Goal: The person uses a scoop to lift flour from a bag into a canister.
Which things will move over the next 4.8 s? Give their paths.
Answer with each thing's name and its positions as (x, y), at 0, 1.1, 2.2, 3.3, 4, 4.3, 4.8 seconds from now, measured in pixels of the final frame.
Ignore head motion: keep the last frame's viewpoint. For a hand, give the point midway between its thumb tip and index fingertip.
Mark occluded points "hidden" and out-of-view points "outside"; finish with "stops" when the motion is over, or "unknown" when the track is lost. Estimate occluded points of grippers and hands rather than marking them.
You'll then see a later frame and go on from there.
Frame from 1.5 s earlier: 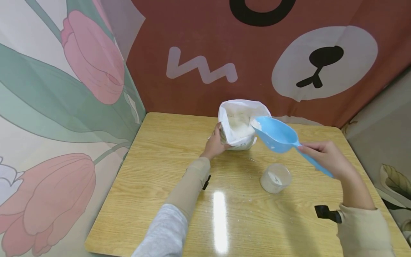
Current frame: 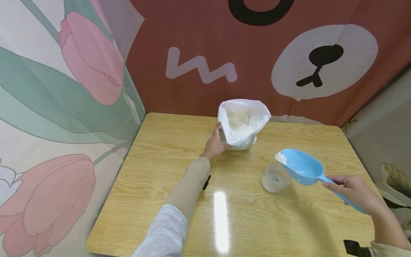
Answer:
blue plastic scoop: (306, 168) (307, 179) (303, 176) (301, 174) (300, 173) stops
right hand: (326, 181) (326, 195) (320, 187) (317, 184) stops

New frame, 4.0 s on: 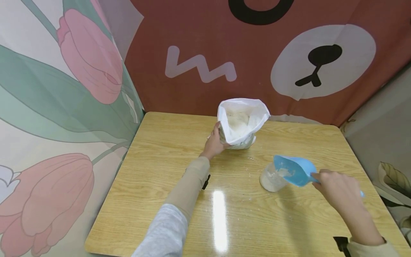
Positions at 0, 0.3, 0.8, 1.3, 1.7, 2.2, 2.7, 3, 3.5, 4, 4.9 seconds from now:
blue plastic scoop: (299, 171) (298, 171) (299, 169) (300, 170) (298, 168) (299, 166) (297, 153) (299, 142) (286, 129) (272, 123) (252, 117)
right hand: (314, 182) (314, 182) (315, 182) (316, 183) (317, 181) (319, 183) (317, 173) (318, 162) (305, 148) (290, 139) (270, 130)

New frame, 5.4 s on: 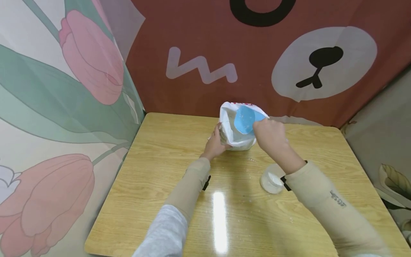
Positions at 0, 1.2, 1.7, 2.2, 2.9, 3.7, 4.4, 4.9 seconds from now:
blue plastic scoop: (249, 120) (254, 121) (251, 119) (250, 119) (246, 121) (241, 124) stops
right hand: (265, 133) (259, 133) (249, 131) (247, 133) (246, 135) (249, 131) (251, 129) (252, 131)

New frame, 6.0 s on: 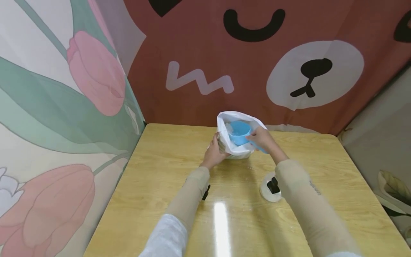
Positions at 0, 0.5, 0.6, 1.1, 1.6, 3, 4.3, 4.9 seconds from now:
blue plastic scoop: (242, 134) (243, 135) (243, 135) (244, 136) (244, 135) (250, 137) (255, 140) (262, 140)
right hand: (249, 140) (250, 142) (252, 143) (254, 142) (253, 142) (261, 148) (266, 149) (273, 150)

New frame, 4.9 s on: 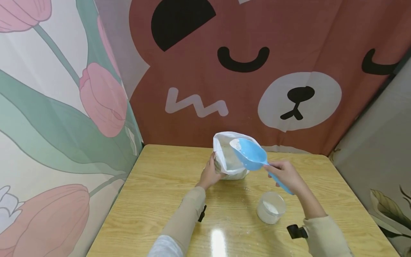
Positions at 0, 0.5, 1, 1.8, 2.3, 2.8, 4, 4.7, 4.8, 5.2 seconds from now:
blue plastic scoop: (254, 156) (263, 160) (271, 163) (287, 179) (294, 192) (298, 200) (294, 203) stops
right hand: (265, 166) (274, 170) (284, 175) (303, 190) (310, 204) (315, 211) (310, 212) stops

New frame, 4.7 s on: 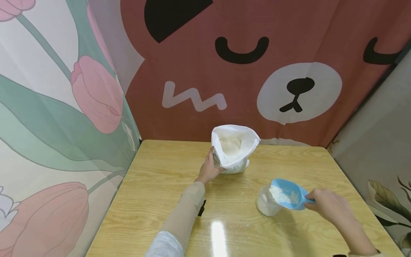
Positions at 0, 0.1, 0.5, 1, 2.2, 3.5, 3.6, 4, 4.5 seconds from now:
blue plastic scoop: (292, 196) (292, 195) (292, 195) (291, 194) (291, 193) (291, 193) (291, 193) (290, 192) (287, 182)
right hand: (309, 209) (310, 210) (309, 208) (308, 205) (306, 206) (310, 206) (310, 206) (308, 205) (307, 199)

